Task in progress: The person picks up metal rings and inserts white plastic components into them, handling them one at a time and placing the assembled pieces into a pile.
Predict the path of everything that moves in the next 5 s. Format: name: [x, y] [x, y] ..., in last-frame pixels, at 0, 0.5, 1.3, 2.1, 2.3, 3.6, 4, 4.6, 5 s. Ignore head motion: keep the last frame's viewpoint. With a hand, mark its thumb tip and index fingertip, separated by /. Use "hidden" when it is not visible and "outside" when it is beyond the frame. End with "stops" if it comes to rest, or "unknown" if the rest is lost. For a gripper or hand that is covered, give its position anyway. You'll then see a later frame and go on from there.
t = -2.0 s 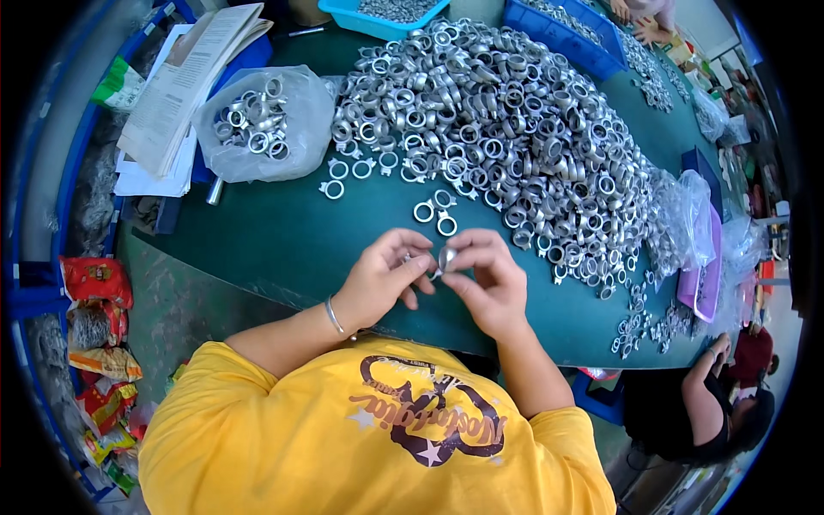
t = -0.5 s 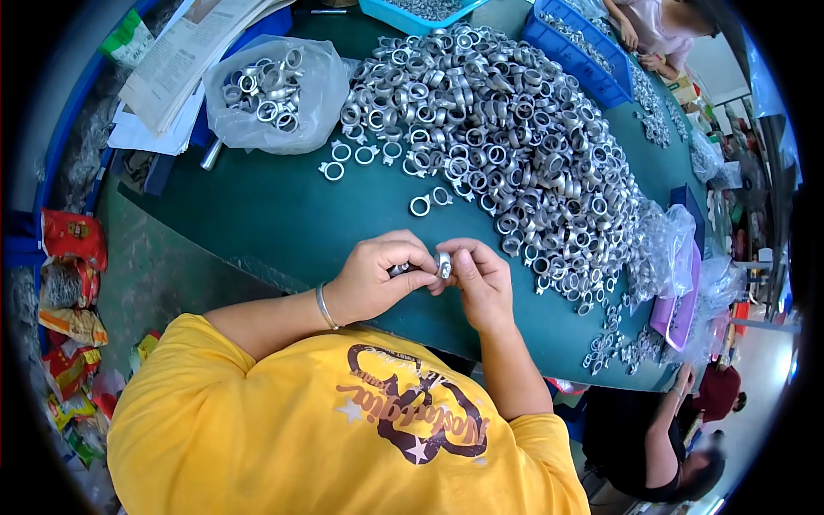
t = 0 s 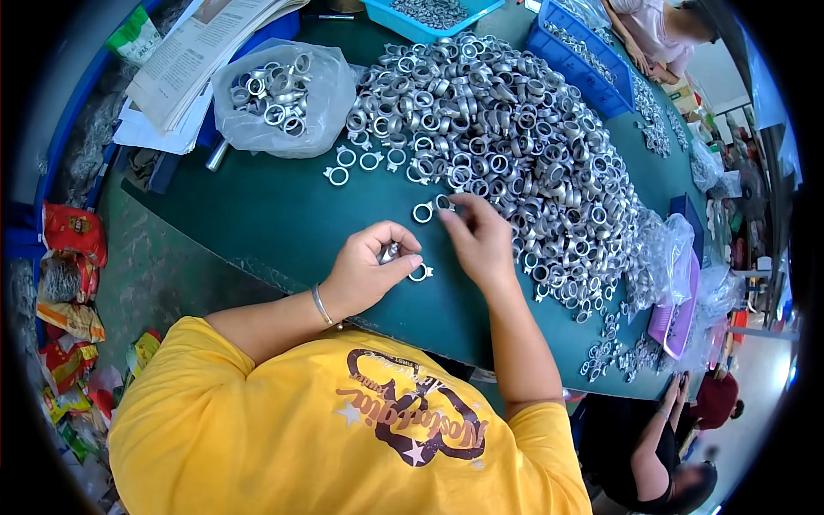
silver metal ring: [418, 272] [418, 271] [417, 271] [434, 261] [434, 264] hidden hidden hidden hidden
silver metal ring: [444, 203] [433, 252] hidden hidden hidden hidden hidden hidden hidden
silver metal ring: [422, 212] [422, 212] [422, 212] [473, 275] [469, 280] [430, 267] [450, 280] [453, 289] [430, 297]
left hand: [418, 259]/[414, 248] [425, 265]/[425, 259] [404, 260]/[401, 241] [422, 274]/[422, 266] [423, 276]/[424, 268] [285, 64]/[281, 58] [411, 253]/[414, 248] [440, 296]/[441, 291] [442, 276]/[442, 288]
right hand: [448, 218]/[453, 209] [442, 260]/[441, 253] [467, 230]/[459, 225] [446, 266]/[443, 248] [441, 273]/[436, 249] [429, 285]/[434, 276] [440, 301]/[450, 287] [459, 289]/[456, 270] [496, 298]/[506, 293]

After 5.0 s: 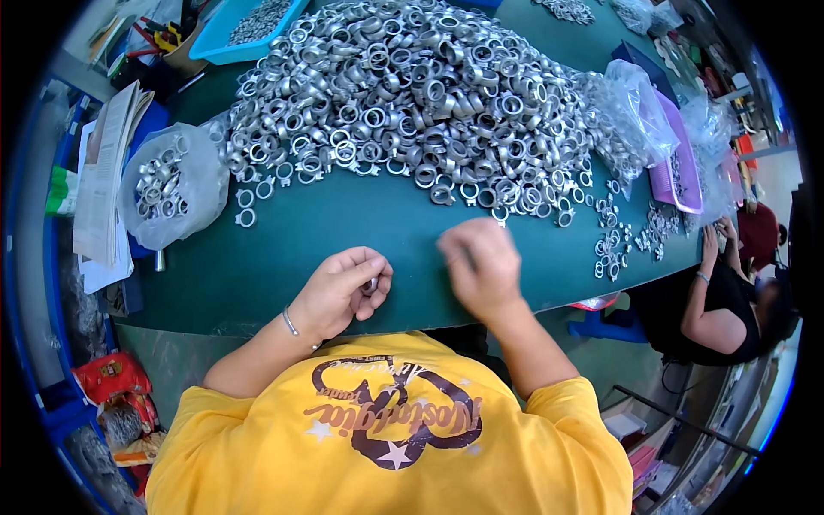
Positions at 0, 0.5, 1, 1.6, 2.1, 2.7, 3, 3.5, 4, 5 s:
silver metal ring: [371, 283] [399, 261] [383, 267] [382, 255] [371, 251] [376, 270] [372, 266] [371, 267] hidden hidden
silver metal ring: hidden [435, 260] [432, 259] [403, 265] hidden hidden hidden hidden hidden hidden
silver metal ring: hidden hidden hidden hidden [421, 220] [417, 251] [418, 254] [415, 257] [377, 280] [365, 268]
silver metal ring: [443, 194] [443, 194] [443, 194] [443, 194] [443, 194] [443, 194] [443, 194] [443, 194] [421, 173] [379, 255]
left hand: [377, 255]/[385, 267] [423, 270]/[425, 264] [412, 275]/[408, 266] [388, 258]/[403, 243] [400, 253]/[401, 245] [409, 274]/[406, 263] [404, 268]/[401, 256] [404, 266]/[402, 254] [388, 256]/[392, 254] [396, 269]/[398, 264]
right hand: [446, 249]/[452, 240] [443, 271]/[444, 268] [432, 275]/[451, 243] [416, 277]/[422, 263] [425, 235]/[428, 226] [420, 265]/[420, 234] [415, 267]/[431, 236] [417, 261]/[426, 245] [427, 188]/[432, 175] [426, 242]/[421, 232]

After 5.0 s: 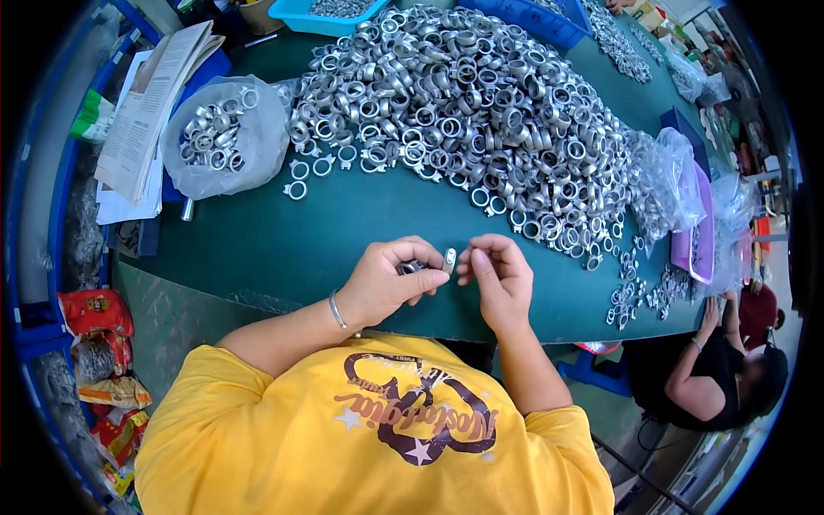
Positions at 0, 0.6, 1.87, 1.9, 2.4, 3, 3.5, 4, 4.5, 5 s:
silver metal ring: [409, 268] [412, 274] [404, 263] [405, 264] [404, 257] [411, 285] [409, 279] [299, 180] [222, 124] hidden
silver metal ring: hidden hidden hidden hidden [441, 245] [449, 272] [457, 261] hidden hidden hidden
silver metal ring: hidden hidden hidden hidden hidden hidden hidden hidden [478, 195] [443, 243]
left hand: [440, 275]/[442, 271] [445, 283]/[445, 278] [434, 271]/[429, 262] [434, 272]/[429, 263] [433, 260]/[437, 259] [439, 288]/[442, 279] [432, 265]/[436, 265] [288, 164]/[297, 153] [238, 115]/[232, 100] [437, 259]/[439, 253]
right hand: [473, 256]/[469, 246] [460, 269]/[454, 251] [603, 183]/[606, 180] [558, 195]/[562, 192] [448, 263]/[451, 256] [464, 262]/[446, 253] [456, 278]/[479, 245] [482, 195]/[484, 182] [479, 210]/[482, 202] [445, 260]/[455, 252]

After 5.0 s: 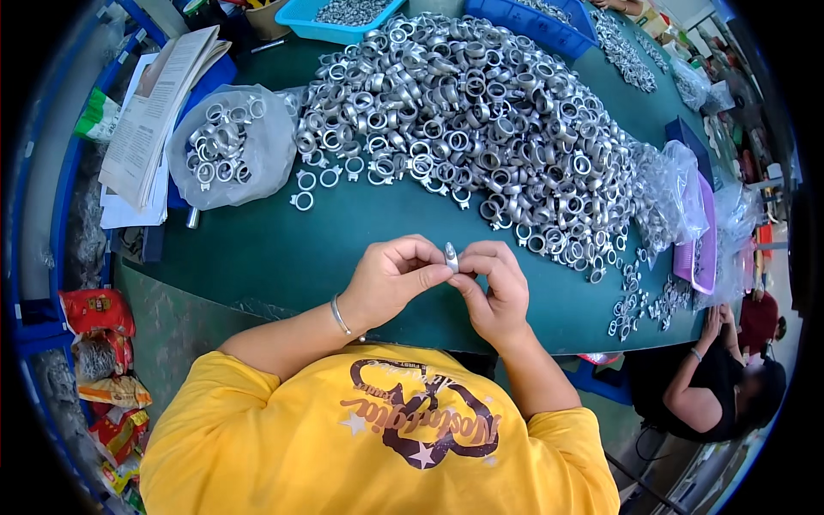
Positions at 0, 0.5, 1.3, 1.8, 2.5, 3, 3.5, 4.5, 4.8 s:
silver metal ring: [451, 257] [458, 283] [411, 264] [412, 271] [413, 274] [412, 275] [401, 271] [413, 279] hidden
silver metal ring: hidden hidden [484, 217] [449, 259] [456, 267] [452, 275] [510, 245] hidden hidden
left hand: [444, 273]/[446, 267] [444, 287]/[443, 276] [431, 271]/[434, 265] [440, 280]/[439, 271] [444, 283]/[443, 274] [444, 281]/[442, 266] [431, 277]/[431, 265] [435, 281]/[441, 270] [386, 215]/[414, 186]
right hand: [452, 274]/[462, 267] [465, 277]/[462, 257] [492, 216]/[496, 210] [471, 254]/[466, 239] [452, 283]/[456, 254] [461, 280]/[443, 258] [523, 254]/[527, 236] [438, 169]/[448, 129] [441, 233]/[442, 198]

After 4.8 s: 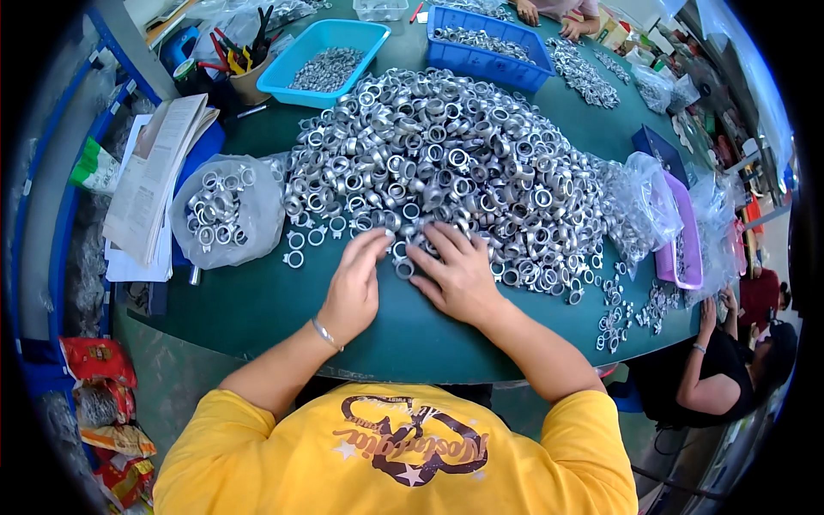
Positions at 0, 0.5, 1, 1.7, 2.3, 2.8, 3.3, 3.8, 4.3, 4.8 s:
silver metal ring: hidden hidden [468, 267] [445, 323] [401, 348] [398, 343] [396, 346] [400, 357] [404, 326] [401, 326]
silver metal ring: hidden hidden hidden hidden [429, 330] [434, 325] [465, 331] hidden hidden hidden
silver metal ring: hidden hidden hidden [472, 281] [472, 281] [472, 281] [472, 281] [472, 281] [443, 323] [443, 323]
left hand: [368, 267]/[390, 239] [387, 304]/[415, 285] [395, 302]/[404, 289] [433, 335]/[433, 329] [418, 313]/[436, 325] [417, 316]/[431, 308] [417, 316]/[426, 325] [424, 329]/[430, 338] [434, 327]/[436, 325] [429, 329]/[428, 326]
right hand: [420, 278]/[417, 246] [422, 350]/[419, 321] [470, 272]/[475, 266] [466, 311]/[454, 306] [447, 344]/[446, 336] [430, 343]/[436, 316] [474, 318]/[466, 317] [473, 297]/[474, 289] [447, 334]/[452, 327] [450, 336]/[456, 327]

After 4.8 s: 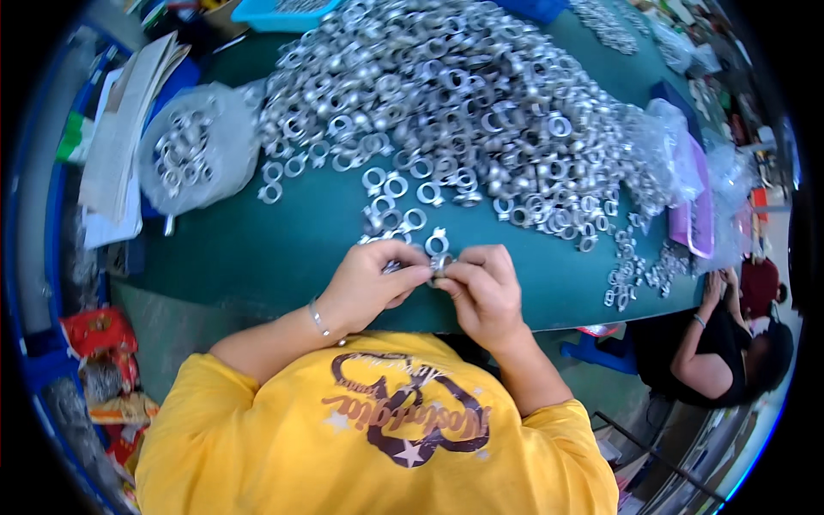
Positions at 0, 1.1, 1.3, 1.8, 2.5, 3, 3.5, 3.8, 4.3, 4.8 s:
silver metal ring: [391, 267] [379, 263] [391, 265] [392, 283] [385, 284] [394, 274] [386, 267] [389, 293] [148, 153] hidden
silver metal ring: hidden [444, 226] [430, 256] [431, 273] hidden hidden hidden hidden hidden hidden
silver metal ring: [436, 243] [436, 243] [436, 243] [436, 243] [439, 243] [434, 262] [440, 261] [422, 279] hidden hidden
silver metal ring: [442, 268] [442, 268] [442, 268] [442, 268] [442, 268] [442, 268] [442, 268] [442, 268] [442, 268] [465, 284]
left hand: [423, 271]/[423, 267] [414, 263]/[416, 263] [424, 269]/[426, 264] [423, 283]/[420, 271] [405, 263]/[410, 267] [427, 279]/[427, 272] [417, 272]/[414, 259] [402, 251]/[421, 258] [164, 127]/[159, 131] [206, 124]/[197, 121]
right hand: [447, 279]/[455, 268] [444, 241]/[458, 228] [429, 272]/[441, 258] [442, 271]/[435, 250] [448, 243]/[454, 231] [444, 255]/[439, 250] [446, 274]/[453, 248] [442, 286]/[439, 273] [482, 265]/[482, 258] [467, 271]/[469, 261]

